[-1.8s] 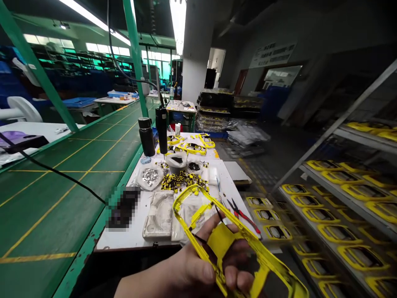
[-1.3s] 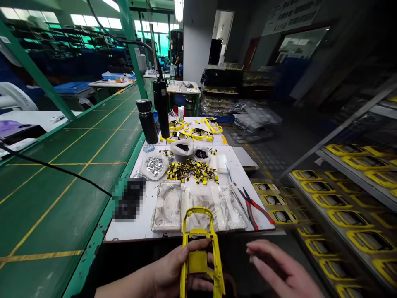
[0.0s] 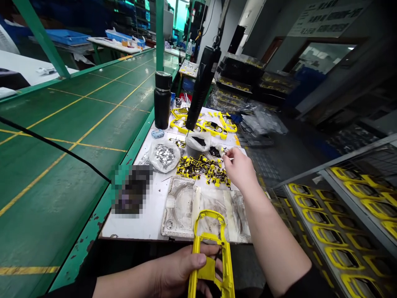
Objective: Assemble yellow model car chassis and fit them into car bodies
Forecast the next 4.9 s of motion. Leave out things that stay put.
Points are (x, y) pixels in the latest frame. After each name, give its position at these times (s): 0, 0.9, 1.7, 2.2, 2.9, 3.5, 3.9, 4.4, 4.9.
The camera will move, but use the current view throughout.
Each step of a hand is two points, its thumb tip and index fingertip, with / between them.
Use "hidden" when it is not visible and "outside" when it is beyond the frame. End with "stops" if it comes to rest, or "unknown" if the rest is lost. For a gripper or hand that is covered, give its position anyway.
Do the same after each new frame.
yellow model car body shell: (208, 267) (212, 275) (212, 280) (212, 280) (213, 279) (218, 291) outside outside (214, 290)
black strut with yellow side mirrors: (225, 153) (249, 230) (247, 258) (248, 267) (241, 256) (250, 246) (266, 257) (283, 270) (245, 261)
left hand: (204, 261)/(224, 255) (206, 249)/(218, 249) (207, 251)/(219, 250) (208, 251)/(219, 250) (208, 251)/(220, 250) (208, 256)/(223, 256) (219, 271)/(235, 269) (213, 250)/(226, 257) (200, 250)/(216, 258)
right hand: (225, 157)/(224, 157) (254, 236)/(249, 230) (255, 274)/(258, 265) (256, 286)/(258, 274) (242, 249)/(245, 250) (256, 235)/(252, 241) (274, 248)/(267, 254) (290, 268)/(295, 282) (254, 251)/(257, 260)

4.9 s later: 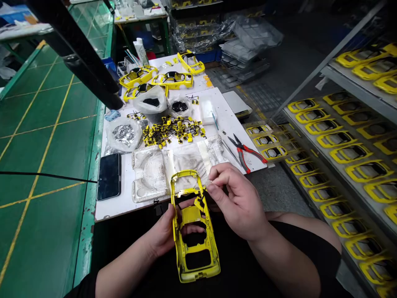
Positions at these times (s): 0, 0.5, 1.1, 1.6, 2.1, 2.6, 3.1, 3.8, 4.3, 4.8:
yellow model car body shell: (194, 224) (186, 215) stops
black strut with yellow side mirrors: (200, 198) (184, 189) (180, 227) (185, 224) (185, 229) (185, 230) (187, 231) (177, 219) (177, 209) (177, 212)
left hand: (174, 202)/(200, 201) (171, 206)/(167, 212) (177, 219)/(173, 207) (180, 214)/(175, 212) (180, 218)/(176, 213) (181, 219)/(180, 214) (183, 220)/(182, 215) (180, 215)/(181, 206) (178, 214)/(178, 205) (184, 218)/(178, 208)
right hand: (209, 186)/(213, 193) (195, 190)/(197, 195) (179, 218)/(191, 231) (182, 214)/(190, 230) (184, 209)/(177, 210) (185, 211)/(179, 210) (188, 211)/(182, 212) (189, 212)/(181, 211) (191, 211)/(175, 208) (188, 214)/(172, 212)

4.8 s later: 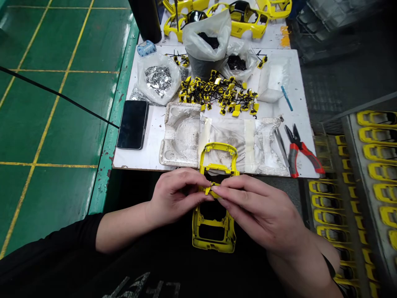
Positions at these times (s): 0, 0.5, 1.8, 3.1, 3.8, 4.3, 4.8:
right hand: (225, 199)/(210, 192) (226, 198)/(212, 191) (220, 191)/(216, 185) (216, 195)/(216, 192) (214, 195)/(213, 188) (218, 198)/(217, 196) (216, 192)/(216, 193)

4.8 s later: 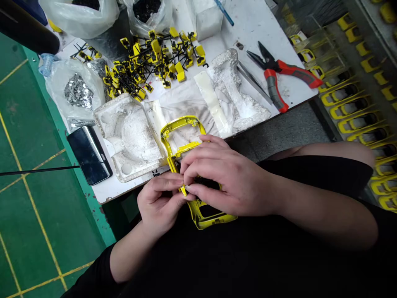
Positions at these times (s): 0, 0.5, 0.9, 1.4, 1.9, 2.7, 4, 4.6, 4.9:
yellow model car body shell: (198, 174) (198, 174) (198, 174) (198, 174) (198, 174) (198, 174) (197, 178) (196, 186) (196, 186)
black strut with yellow side mirrors: (185, 190) (183, 188) (182, 187) (180, 186) (179, 187) (188, 176) outside hidden hidden
black strut with yellow side mirrors: hidden hidden hidden hidden hidden hidden hidden (160, 78) (154, 22)
left hand: (194, 196)/(182, 186) (189, 196)/(176, 186) (189, 195)/(176, 185) (190, 194)/(176, 183) (186, 195)/(174, 183) (196, 199)/(181, 180) (205, 228)/(192, 198) (199, 225)/(189, 201) (199, 218)/(188, 200)
right hand: (189, 187)/(190, 187) (190, 192)/(192, 193) (188, 185)/(188, 186) (184, 183)/(188, 185) (189, 184)/(183, 185) (204, 190)/(201, 189) (21, 3)/outside (158, 82)/(162, 75) (146, 20)/(157, 17)

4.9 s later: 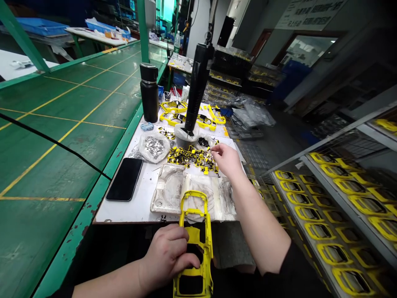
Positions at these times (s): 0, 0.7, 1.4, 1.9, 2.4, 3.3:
black strut with yellow side mirrors: (209, 152) (206, 222) (206, 256) (202, 252) (200, 253) (203, 237)
left hand: (200, 265)/(182, 256) (203, 266)/(188, 257) (201, 268)/(193, 244) (199, 256)/(195, 244) (197, 255)/(195, 246) (204, 280)/(195, 242)
right hand: (207, 151)/(210, 151) (213, 221)/(213, 215) (212, 256)/(207, 251) (202, 258)/(200, 241) (204, 255)/(198, 245) (206, 234)/(203, 235)

